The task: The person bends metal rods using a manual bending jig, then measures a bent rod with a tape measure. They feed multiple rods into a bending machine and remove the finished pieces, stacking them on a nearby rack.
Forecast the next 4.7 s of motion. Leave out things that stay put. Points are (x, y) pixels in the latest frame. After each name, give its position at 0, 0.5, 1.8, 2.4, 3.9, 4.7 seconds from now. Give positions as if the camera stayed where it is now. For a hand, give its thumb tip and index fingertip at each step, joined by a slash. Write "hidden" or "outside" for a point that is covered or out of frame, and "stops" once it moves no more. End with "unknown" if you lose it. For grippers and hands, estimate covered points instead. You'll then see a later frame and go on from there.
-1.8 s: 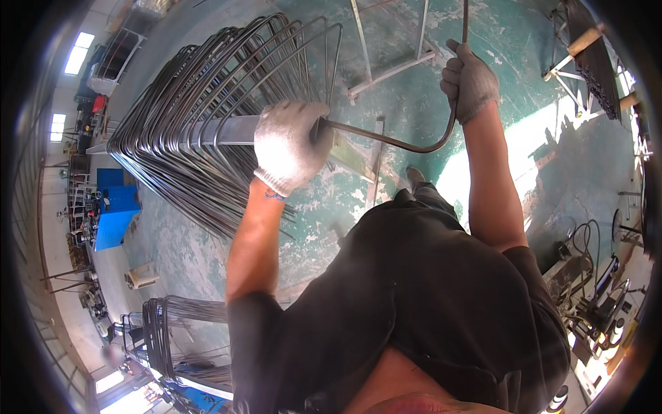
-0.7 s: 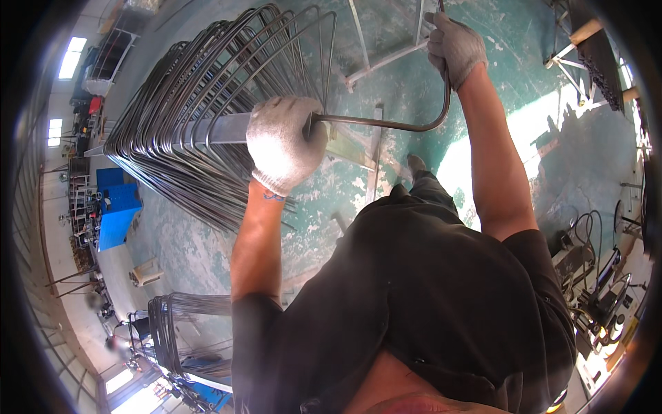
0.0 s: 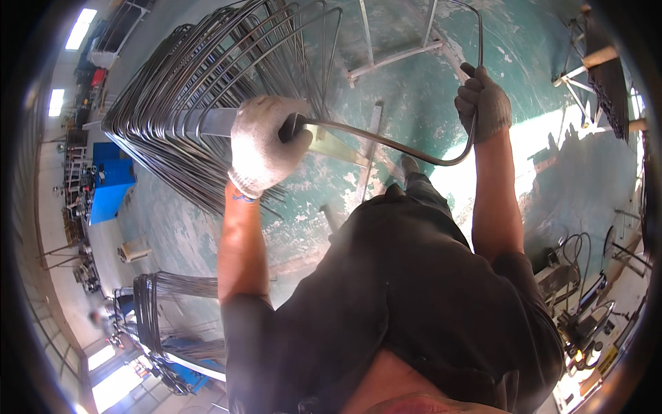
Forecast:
U-shaped bent metal rod: (479, 93) (456, 67) (443, 62) (437, 59) (485, 54) (431, 40)
left hand: (298, 128)/(303, 109) (285, 121)/(295, 108) (283, 112)/(293, 110) (285, 114)/(296, 110) (378, 171)/(373, 163) (374, 119)/(362, 115)
right hand: (481, 68)/(465, 67) (462, 39)/(443, 38) (439, 25)/(428, 23) (429, 17)/(418, 19) (478, 53)/(464, 54) (414, 39)/(409, 46)

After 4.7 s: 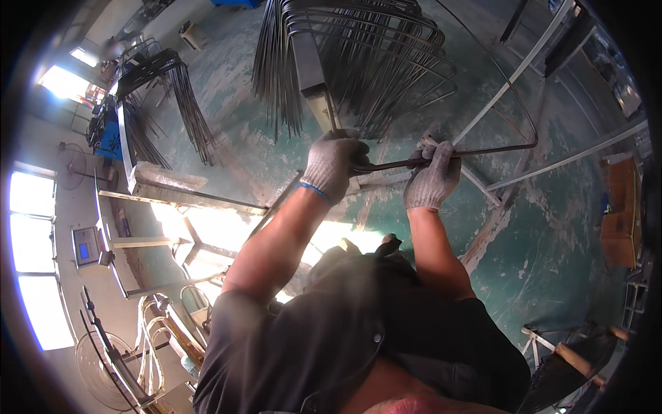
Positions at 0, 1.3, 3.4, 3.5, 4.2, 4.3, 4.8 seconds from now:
U-shaped bent metal rod: (455, 154) (474, 153) (462, 154) (457, 156) (475, 164) (470, 166) (457, 172)
left hand: (358, 140)/(359, 132) (341, 147)/(346, 143) (343, 148)/(341, 141) (345, 137)/(347, 139) (299, 64)/(299, 65) (307, 50)/(309, 50) (336, 72)/(335, 71)
right hand: (448, 141)/(442, 143) (513, 62)/(507, 60) (548, 122)/(528, 107) (529, 134)/(508, 121) (479, 163)/(458, 143) (482, 167)/(465, 142) (471, 153)/(477, 150)

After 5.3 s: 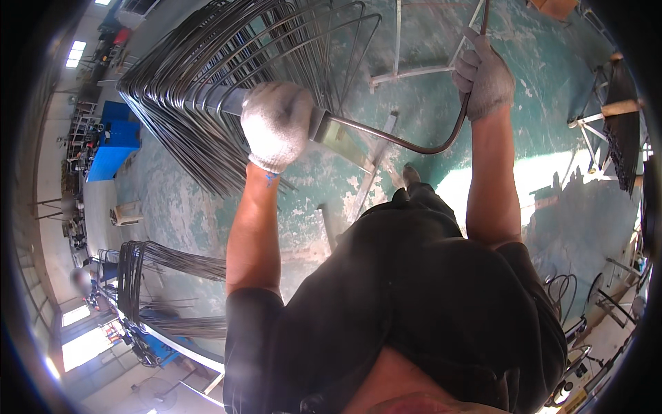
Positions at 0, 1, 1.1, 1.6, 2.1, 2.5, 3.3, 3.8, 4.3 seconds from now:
U-shaped bent metal rod: (474, 68) (460, 56) (456, 54) (481, 86) (500, 83) (488, 61) (529, 105) (592, 200) (630, 222)
left hand: (307, 102)/(304, 100) (302, 94)/(303, 97) (302, 94)/(303, 96) (299, 100)/(300, 103) (298, 98)/(296, 101) (300, 96)/(298, 98) (347, 177)/(348, 167) (522, 252)/(524, 240) (589, 278)/(595, 257)
right hand: (481, 37)/(464, 34) (452, 15)/(447, 21) (448, 12)/(443, 21) (482, 46)/(468, 45) (505, 52)/(486, 47) (488, 33)/(471, 32) (530, 100)/(522, 93) (586, 182)/(584, 177) (628, 211)/(625, 201)

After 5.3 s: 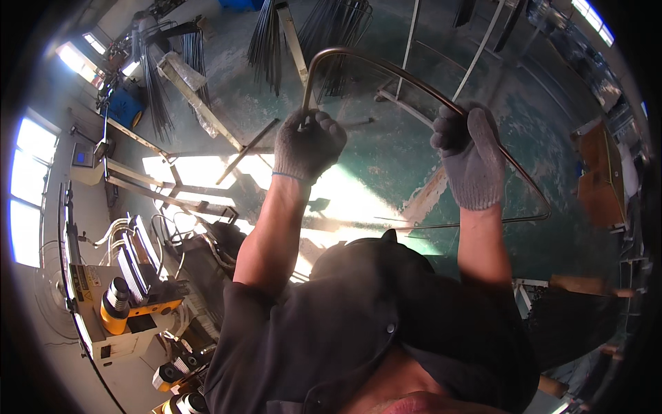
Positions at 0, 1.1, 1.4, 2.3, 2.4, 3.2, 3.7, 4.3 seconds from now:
U-shaped bent metal rod: (455, 108) (341, 0) (332, 0) hidden hidden hidden hidden hidden
left hand: (303, 110)/(311, 114) (242, 147)/(242, 147) (269, 135)/(271, 139) (307, 149)/(311, 148) (334, 172)/(337, 170) (453, 262)/(450, 257) (507, 269)/(504, 270) (532, 262)/(528, 262)
right hand: (479, 115)/(464, 103) outside outside (337, 106)/(342, 107) (340, 124)/(343, 124) (339, 201)/(335, 197) (446, 325)/(439, 326) (527, 352)/(523, 364)

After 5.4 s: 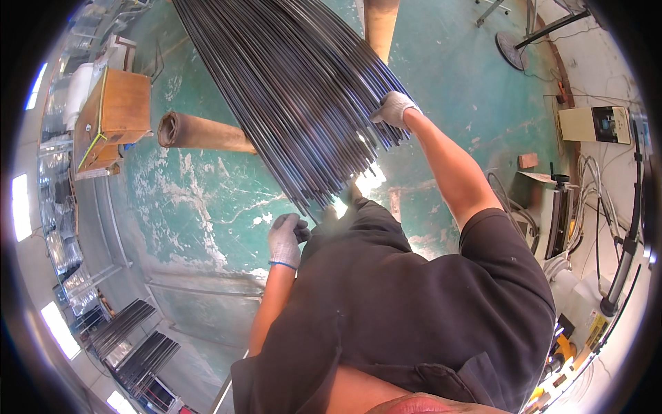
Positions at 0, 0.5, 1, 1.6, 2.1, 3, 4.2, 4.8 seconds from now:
bunch of straight metal rods: hidden (289, 38) (308, 80) (350, 204) (447, 309) (530, 330) (535, 343) (531, 344)
left hand: (294, 215)/(299, 217) (295, 208)/(300, 211) (310, 207)/(314, 210) (360, 196)/(362, 199) (509, 281)/(512, 281) (586, 234)/(584, 242) (586, 239)/(580, 244) (575, 254)/(566, 251)
right hand: (374, 119)/(383, 115) (365, 115)/(371, 121) (378, 197)/(380, 204) (406, 332)/(408, 335) (454, 364)/(456, 365) (509, 383)/(508, 380) (524, 380)/(523, 376) (523, 377)/(522, 372)

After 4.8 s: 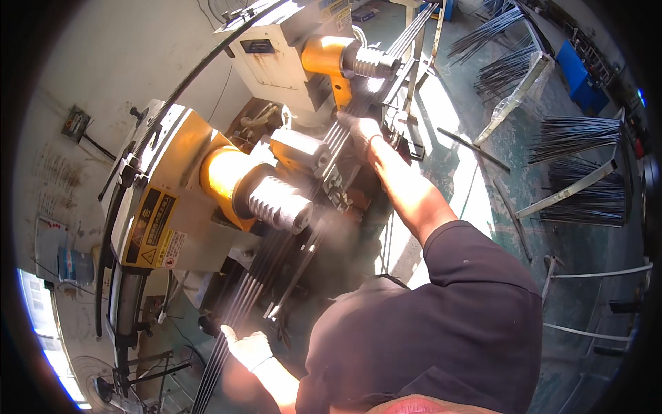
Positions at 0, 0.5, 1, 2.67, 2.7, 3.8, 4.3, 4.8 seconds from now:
bunch of straight metal rods: (310, 186) (315, 182) (312, 208) (320, 178) stops
left hand: (217, 329)/(235, 345) (214, 344)/(228, 341) (224, 345)/(242, 348) outside outside (277, 319)/(286, 312) (305, 326)/(314, 320) (305, 318)/(313, 312)
right hand: (343, 113)/(342, 122) (338, 122)/(340, 134) (343, 105)/(341, 113) (377, 261)/(373, 269) (376, 260)/(374, 268) (433, 259)/(437, 262) (390, 186)/(394, 191) (438, 236)/(443, 242)

